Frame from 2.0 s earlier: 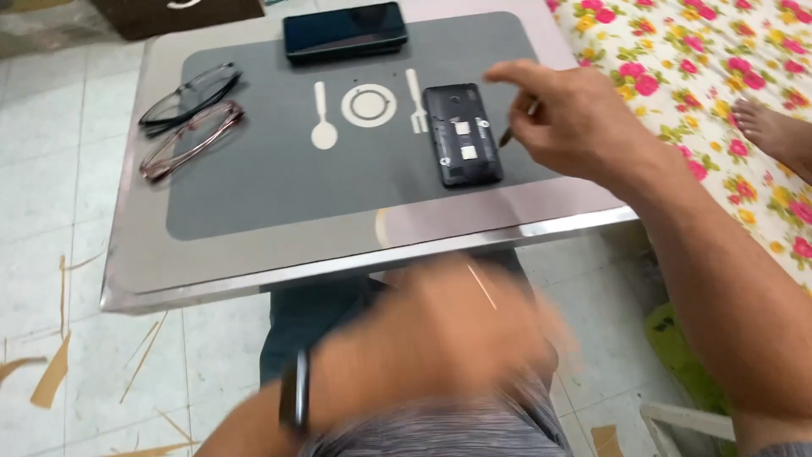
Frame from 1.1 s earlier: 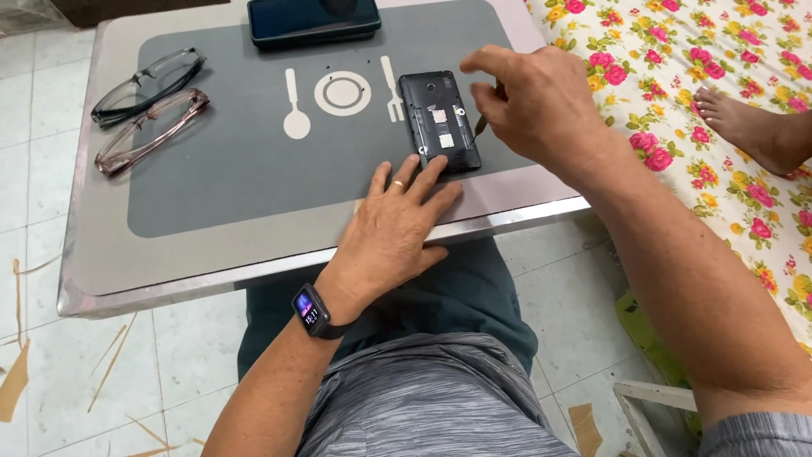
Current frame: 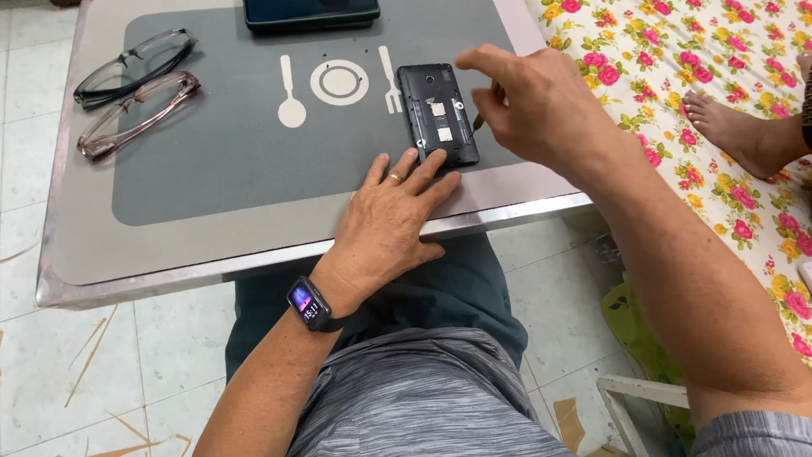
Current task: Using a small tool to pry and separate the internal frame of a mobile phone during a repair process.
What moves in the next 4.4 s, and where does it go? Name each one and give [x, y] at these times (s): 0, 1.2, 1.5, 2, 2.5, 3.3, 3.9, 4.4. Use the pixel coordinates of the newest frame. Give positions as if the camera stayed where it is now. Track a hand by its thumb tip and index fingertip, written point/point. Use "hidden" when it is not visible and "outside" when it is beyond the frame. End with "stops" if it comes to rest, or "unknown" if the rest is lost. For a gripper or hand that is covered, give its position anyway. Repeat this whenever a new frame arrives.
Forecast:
small brass precision screwdriver: [486, 108] [484, 109] [486, 109] [491, 96] [488, 109] [489, 110] [507, 91] [509, 96]
left hand: [438, 251]/[457, 176] [435, 246]/[457, 188] [436, 245]/[456, 187] [435, 245]/[457, 186] [435, 245]/[456, 186] [438, 244]/[457, 183] [434, 240]/[448, 178] [446, 161]/[435, 126]
right hand: [482, 90]/[458, 61] [475, 79]/[468, 59] [481, 77]/[472, 60] [485, 96]/[449, 60] [483, 92]/[459, 56] [485, 95]/[463, 54] [488, 94]/[475, 50] [504, 104]/[481, 64]

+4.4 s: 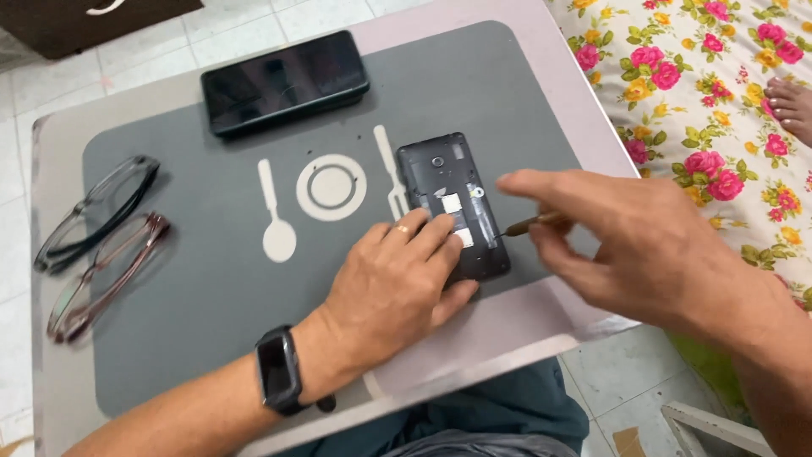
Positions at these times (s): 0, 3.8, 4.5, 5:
small brass precision screwdriver: [548, 221] [490, 205] [493, 209] [505, 219]
left hand: [469, 284]/[450, 246] [465, 317]/[468, 303] [457, 305]/[458, 300] [453, 300]/[456, 297]
right hand: [540, 225]/[505, 181] [543, 184]/[526, 155] [507, 262]/[483, 187] [517, 220]/[488, 190]

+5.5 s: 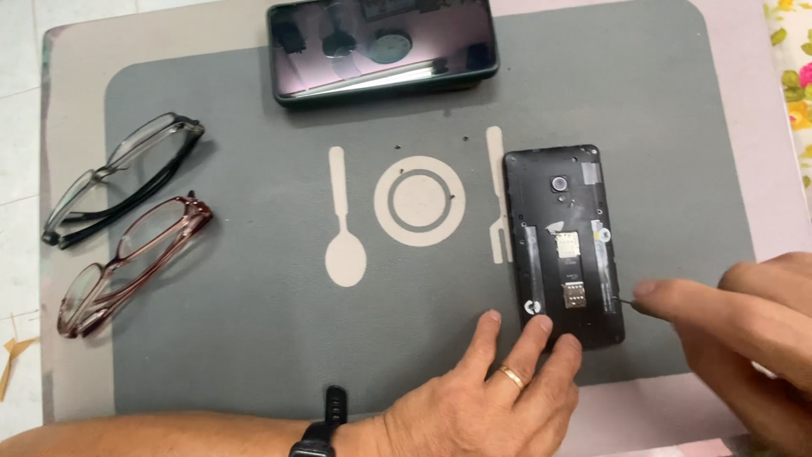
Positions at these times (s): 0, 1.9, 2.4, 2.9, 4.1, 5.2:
small brass precision screwdriver: [642, 307] hidden hidden [685, 296] hidden hidden
left hand: [562, 396]/[565, 378] [561, 405]/[569, 381] [557, 414]/[566, 377] [564, 420]/[568, 388] [565, 427]/[574, 396] [571, 425]/[573, 395]

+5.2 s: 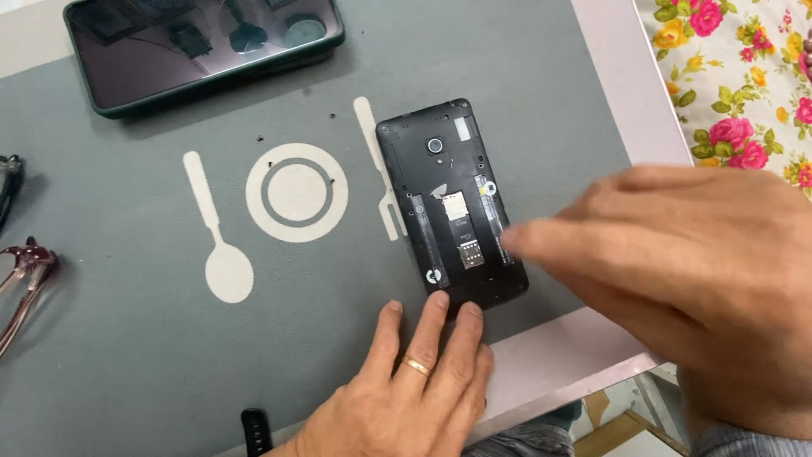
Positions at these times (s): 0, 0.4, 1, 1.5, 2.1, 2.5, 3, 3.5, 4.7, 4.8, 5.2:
small brass precision screwdriver: hidden hidden [537, 263] [582, 256] [586, 254] [591, 266] [587, 259] [564, 254] [593, 247] [584, 259] [585, 263]
left hand: [483, 384]/[485, 354] [484, 388]/[487, 353] [472, 413]/[480, 359] [486, 452]/[474, 364] [465, 449]/[468, 371] [467, 448]/[470, 363] stops
right hand: [553, 247]/[510, 230] [532, 218]/[531, 207] [569, 218]/[505, 202] [560, 239]/[528, 200] [567, 223]/[554, 198] [584, 250]/[550, 226] [571, 239]/[551, 222] [565, 224]/[559, 192] [583, 223]/[552, 198] [565, 245]/[531, 210] [565, 272]/[531, 225]

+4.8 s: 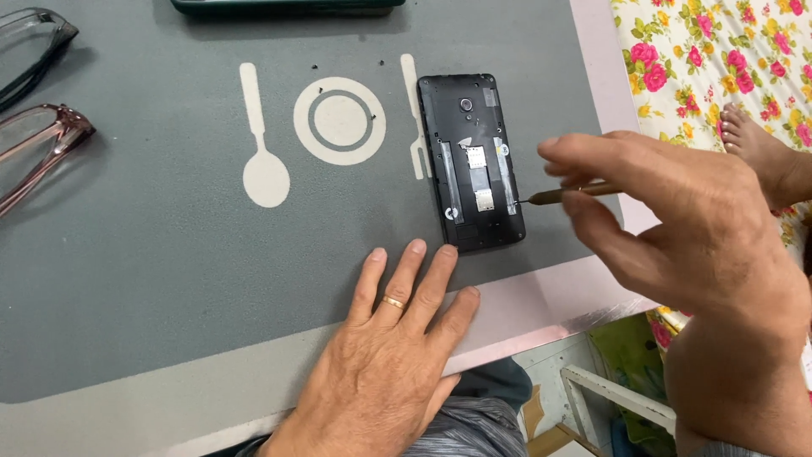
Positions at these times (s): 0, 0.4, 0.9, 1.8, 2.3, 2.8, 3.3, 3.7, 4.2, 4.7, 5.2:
small brass precision screwdriver: [589, 190] [593, 187] [590, 198] [593, 192] [591, 195] [597, 197] [588, 193] [559, 195] stops
left hand: [453, 385]/[473, 292] [454, 384]/[472, 293] [454, 384]/[471, 294] [454, 385]/[469, 292] [457, 385]/[472, 293] [458, 385]/[472, 297] [451, 383]/[470, 317] [459, 400]/[491, 304] [453, 399]/[477, 297] [461, 423]/[486, 288] [454, 422]/[489, 292]
right hand: [572, 184]/[556, 146] [573, 200]/[558, 152] [594, 200]/[555, 173] [577, 188]/[565, 148] [567, 172]/[569, 154] [580, 176]/[571, 156] [579, 178]/[558, 150] [575, 175]/[560, 164] [581, 175]/[557, 153] [558, 177]/[566, 163] [583, 171]/[557, 156]

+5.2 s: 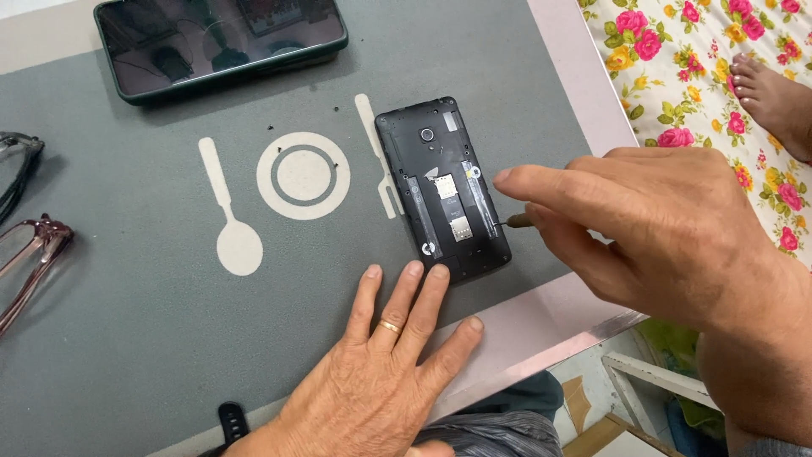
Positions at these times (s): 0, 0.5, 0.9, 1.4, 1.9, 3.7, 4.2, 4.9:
small brass precision screwdriver: [523, 220] [518, 221] [521, 221] [553, 214] [557, 213] hidden [402, 1] [349, 84]
left hand: outside/[477, 323] [447, 452]/[478, 327] [447, 450]/[475, 328] [448, 449]/[477, 327] [449, 448]/[477, 330] [443, 437]/[468, 335] [443, 429]/[465, 333] [445, 425]/[455, 337]
right hand: [547, 193]/[514, 184] [528, 184]/[516, 173] [540, 188]/[514, 180] [549, 210]/[514, 172] [532, 211]/[519, 175] unknown

